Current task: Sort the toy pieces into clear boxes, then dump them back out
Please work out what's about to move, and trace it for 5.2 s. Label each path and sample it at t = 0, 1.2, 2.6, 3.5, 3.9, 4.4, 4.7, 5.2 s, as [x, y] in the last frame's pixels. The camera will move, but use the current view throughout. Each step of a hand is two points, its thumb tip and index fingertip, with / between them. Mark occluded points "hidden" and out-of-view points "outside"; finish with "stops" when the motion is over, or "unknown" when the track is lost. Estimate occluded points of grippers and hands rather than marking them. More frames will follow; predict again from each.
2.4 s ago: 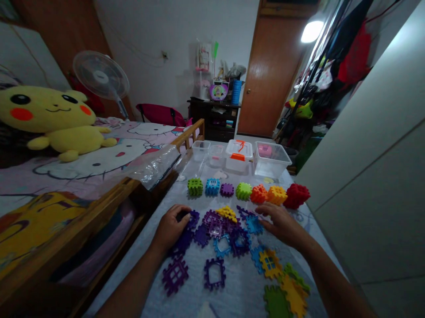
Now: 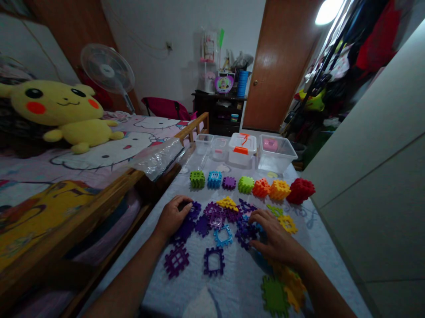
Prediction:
dark purple square frame piece: [245, 233] [243, 235] [242, 233] [214, 217] [178, 188] stops
left hand: [192, 203]/[193, 202] [187, 202]/[187, 200] [237, 246]/[241, 223] [211, 226]/[213, 206] [179, 196]/[180, 184] [178, 195]/[183, 183] [177, 194]/[183, 184] [179, 205]/[188, 192]
right hand: [253, 242]/[247, 225] [254, 243]/[241, 223] [250, 242]/[242, 221] [249, 233]/[248, 208] [252, 227]/[249, 209] [253, 226]/[249, 211] stops

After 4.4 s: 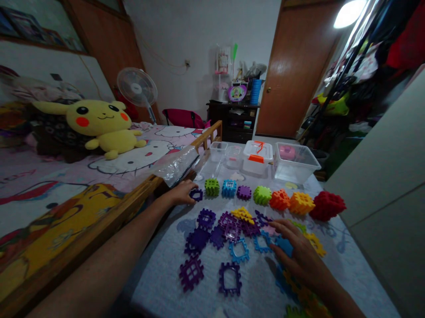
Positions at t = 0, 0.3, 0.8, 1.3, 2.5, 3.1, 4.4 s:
dark purple solid square piece: [199, 238] [199, 238] [199, 238] [198, 240] [201, 221] [205, 217] [188, 226]
left hand: [193, 203]/[198, 190] [192, 201]/[198, 192] [194, 213]/[203, 200] [190, 252]/[205, 232] [200, 227]/[206, 214] [207, 213]/[212, 214] [182, 234]/[194, 218]

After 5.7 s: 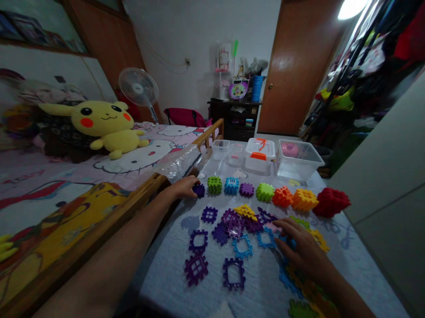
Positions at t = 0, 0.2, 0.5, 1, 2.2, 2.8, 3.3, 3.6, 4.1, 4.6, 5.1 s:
dark purple square frame piece: [199, 240] [199, 240] [199, 240] [199, 240] [199, 240] [199, 240] [199, 240] [199, 240] [199, 230] [197, 229] [202, 219]
left hand: [195, 196]/[200, 187] [194, 198]/[201, 187] [193, 198]/[201, 188] [200, 225]/[206, 219] [209, 216]/[215, 207] [204, 216]/[211, 208] [206, 209]/[212, 205] [203, 221]/[207, 212] [195, 228]/[201, 226] [195, 234]/[199, 217] [201, 225]/[204, 212]

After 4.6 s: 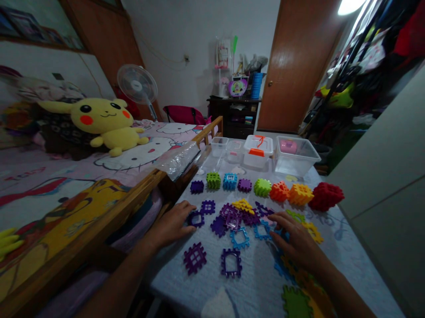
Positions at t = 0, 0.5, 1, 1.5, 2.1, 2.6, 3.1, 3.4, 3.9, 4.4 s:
dark purple window piece: [208, 207] [208, 207] [209, 206] [209, 207] [209, 207] [192, 196] [192, 185] [196, 183] stops
dark purple square frame piece: [195, 219] [200, 210] [208, 206] [209, 206] [211, 207] [195, 196] [192, 185] [197, 184] stops
left hand: [194, 227]/[198, 211] [200, 218]/[203, 206] [207, 214]/[210, 201] [208, 215]/[211, 205] [208, 215]/[210, 205] [193, 203]/[195, 191] [192, 190]/[192, 180] [195, 188]/[197, 180] [196, 191]/[199, 180] [197, 192]/[202, 177]

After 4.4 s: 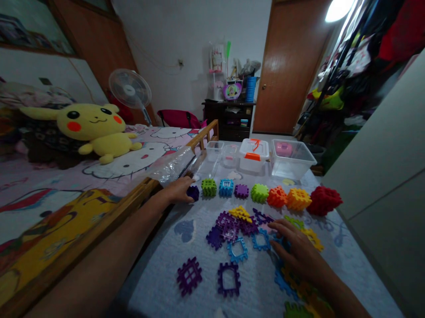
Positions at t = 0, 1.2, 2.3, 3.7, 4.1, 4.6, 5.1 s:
magenta-purple window piece: [189, 276] [189, 276] [189, 276] [197, 243] [199, 218] [203, 219] [218, 206]
magenta-purple square lattice piece: [229, 230] [220, 223] [204, 221] [204, 221] [204, 221] [205, 221] [218, 207]
left hand: [192, 200]/[197, 184] [219, 219]/[223, 218] [195, 257]/[197, 253] [193, 257]/[203, 236] [197, 227]/[203, 213] [202, 228]/[208, 216] [216, 215]/[220, 202]

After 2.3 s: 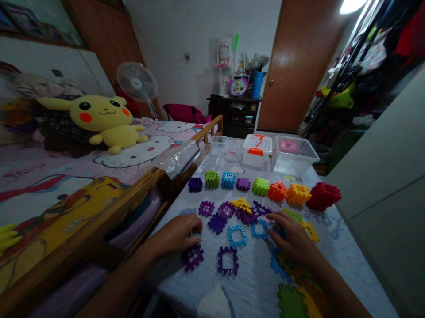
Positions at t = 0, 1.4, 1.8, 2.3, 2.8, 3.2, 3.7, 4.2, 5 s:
magenta-purple window piece: [193, 257] [199, 228] [202, 206] [206, 207] [220, 195] [247, 180] [245, 182] stops
magenta-purple square lattice piece: [207, 208] [207, 208] [207, 208] [208, 209] [220, 197] [248, 181] [246, 184] hidden hidden
left hand: [197, 240]/[199, 237] [195, 240]/[205, 223] [200, 214]/[206, 202] [204, 215]/[211, 205] [218, 204]/[223, 192] [244, 187]/[245, 177] [242, 188]/[243, 181] [242, 188]/[248, 179] [238, 205]/[241, 204]

